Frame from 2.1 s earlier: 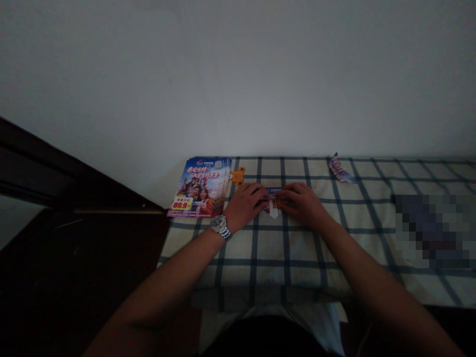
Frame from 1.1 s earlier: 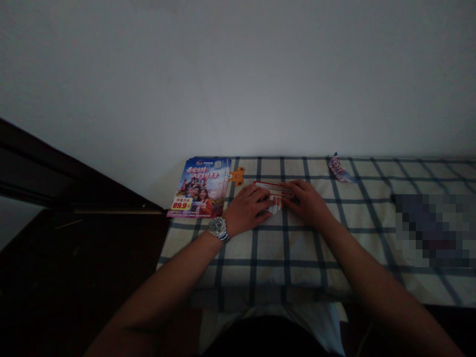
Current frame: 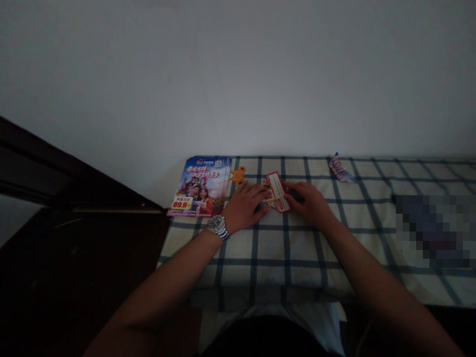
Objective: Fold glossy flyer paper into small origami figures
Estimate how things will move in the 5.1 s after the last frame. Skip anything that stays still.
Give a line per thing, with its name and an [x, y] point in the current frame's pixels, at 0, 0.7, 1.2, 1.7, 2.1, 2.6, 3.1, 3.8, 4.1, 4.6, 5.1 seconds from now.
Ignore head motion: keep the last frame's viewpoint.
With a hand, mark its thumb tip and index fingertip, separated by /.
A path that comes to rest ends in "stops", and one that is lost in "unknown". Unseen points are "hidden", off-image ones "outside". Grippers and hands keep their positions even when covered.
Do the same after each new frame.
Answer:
left hand: [270, 209]/[272, 195] [270, 210]/[273, 196] [270, 210]/[275, 196] [270, 211]/[276, 199] [271, 214]/[276, 203] [272, 217]/[278, 206] [271, 216]/[278, 206] [270, 212]/[276, 203] stops
right hand: [286, 196]/[281, 184] [288, 195]/[283, 189] [285, 199]/[277, 194] [282, 203]/[274, 196] [284, 200]/[275, 192] [281, 204]/[275, 193] [281, 205]/[275, 194] [281, 207]/[274, 199] stops

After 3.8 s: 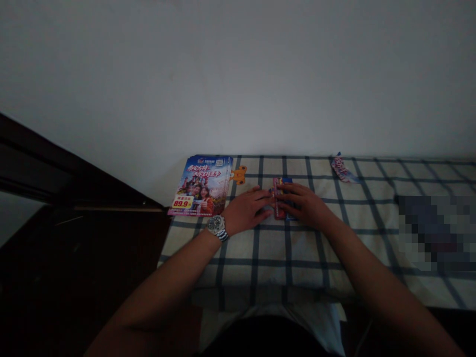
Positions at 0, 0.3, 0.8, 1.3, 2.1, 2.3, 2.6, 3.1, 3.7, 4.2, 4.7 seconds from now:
right hand: [282, 206]/[275, 198] [281, 206]/[275, 199] [282, 207]/[275, 200] [282, 207]/[275, 199] [283, 206]/[276, 198] [283, 206]/[276, 200] [283, 207]/[276, 200] [283, 206]/[276, 200] [284, 205]/[277, 200] [287, 199]/[280, 195] [286, 198]/[283, 197]

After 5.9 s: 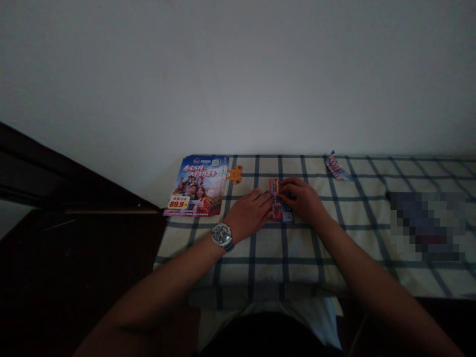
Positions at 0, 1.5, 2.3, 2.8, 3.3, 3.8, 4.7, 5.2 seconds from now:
right hand: [281, 195]/[279, 195] [281, 187]/[280, 190] [281, 178]/[280, 180] [281, 181]/[281, 182] [282, 178]/[281, 178] [281, 187]/[279, 186] [280, 195]/[279, 195] [281, 195]/[278, 195]

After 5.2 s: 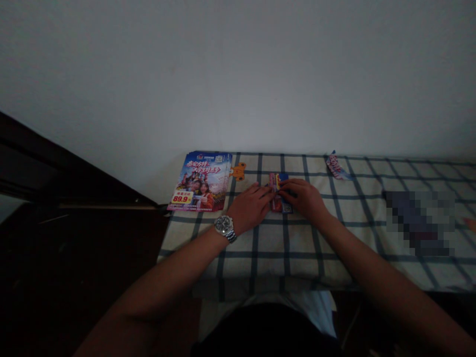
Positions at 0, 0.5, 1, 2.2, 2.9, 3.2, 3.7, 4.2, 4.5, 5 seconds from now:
left hand: [269, 204]/[278, 195] [268, 204]/[277, 194] [269, 204]/[278, 194] [269, 205]/[277, 194] [272, 203]/[275, 195] [268, 201]/[274, 190] [269, 206]/[270, 188] [267, 203]/[271, 189] [267, 201]/[270, 190] [264, 200]/[267, 192]
right hand: [282, 192]/[279, 192] [282, 194]/[279, 192] [282, 201]/[280, 197] [283, 206]/[278, 196] [281, 197]/[276, 190] [282, 198]/[277, 190] [285, 199]/[279, 192] [281, 204]/[276, 194] [283, 201]/[277, 195] [286, 198]/[278, 194]

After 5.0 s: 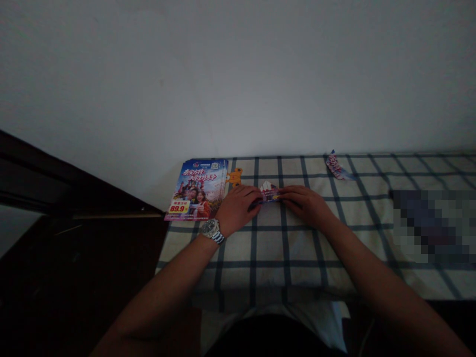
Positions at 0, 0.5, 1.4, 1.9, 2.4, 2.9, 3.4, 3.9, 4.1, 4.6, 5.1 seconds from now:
folded red and blue glossy flyer: [269, 194] [270, 192] [270, 198] [270, 200] [270, 201] [270, 200] [269, 203] [269, 205] [269, 206] [269, 206] [266, 203]
left hand: [262, 206]/[265, 197] [260, 199]/[263, 195] [256, 197]/[256, 190] [257, 199]/[257, 184] [257, 199]/[258, 187] [257, 199]/[258, 189] [258, 200]/[260, 194] [264, 205]/[266, 195] [265, 207]/[266, 198] [268, 211]/[266, 202] [260, 202]/[267, 196]
right hand: [285, 202]/[277, 199] [289, 198]/[283, 195] [286, 196]/[285, 189] [284, 198]/[281, 185] [284, 198]/[282, 184] [284, 198]/[283, 187] [279, 205]/[278, 192] [278, 206]/[273, 197] [278, 207]/[274, 200] [277, 211]/[272, 204] [277, 214]/[271, 206]

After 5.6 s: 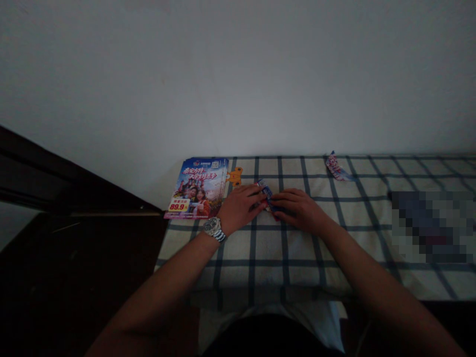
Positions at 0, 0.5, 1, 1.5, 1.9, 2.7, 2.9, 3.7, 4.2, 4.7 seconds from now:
folded red and blue glossy flyer: [268, 200] [272, 202] [275, 204] stops
left hand: [266, 206]/[270, 198] [269, 211]/[274, 198] [273, 213]/[276, 201] [272, 213]/[275, 204] [272, 213]/[274, 204] [274, 217]/[276, 207] [273, 218]/[277, 206] [273, 218]/[278, 206] [270, 218]/[276, 207] [262, 215]/[277, 207]
right hand: [277, 215]/[269, 206] [280, 208]/[274, 201] [280, 207]/[275, 196] [279, 208]/[273, 196] [278, 208]/[272, 196] [279, 203]/[272, 193] stops

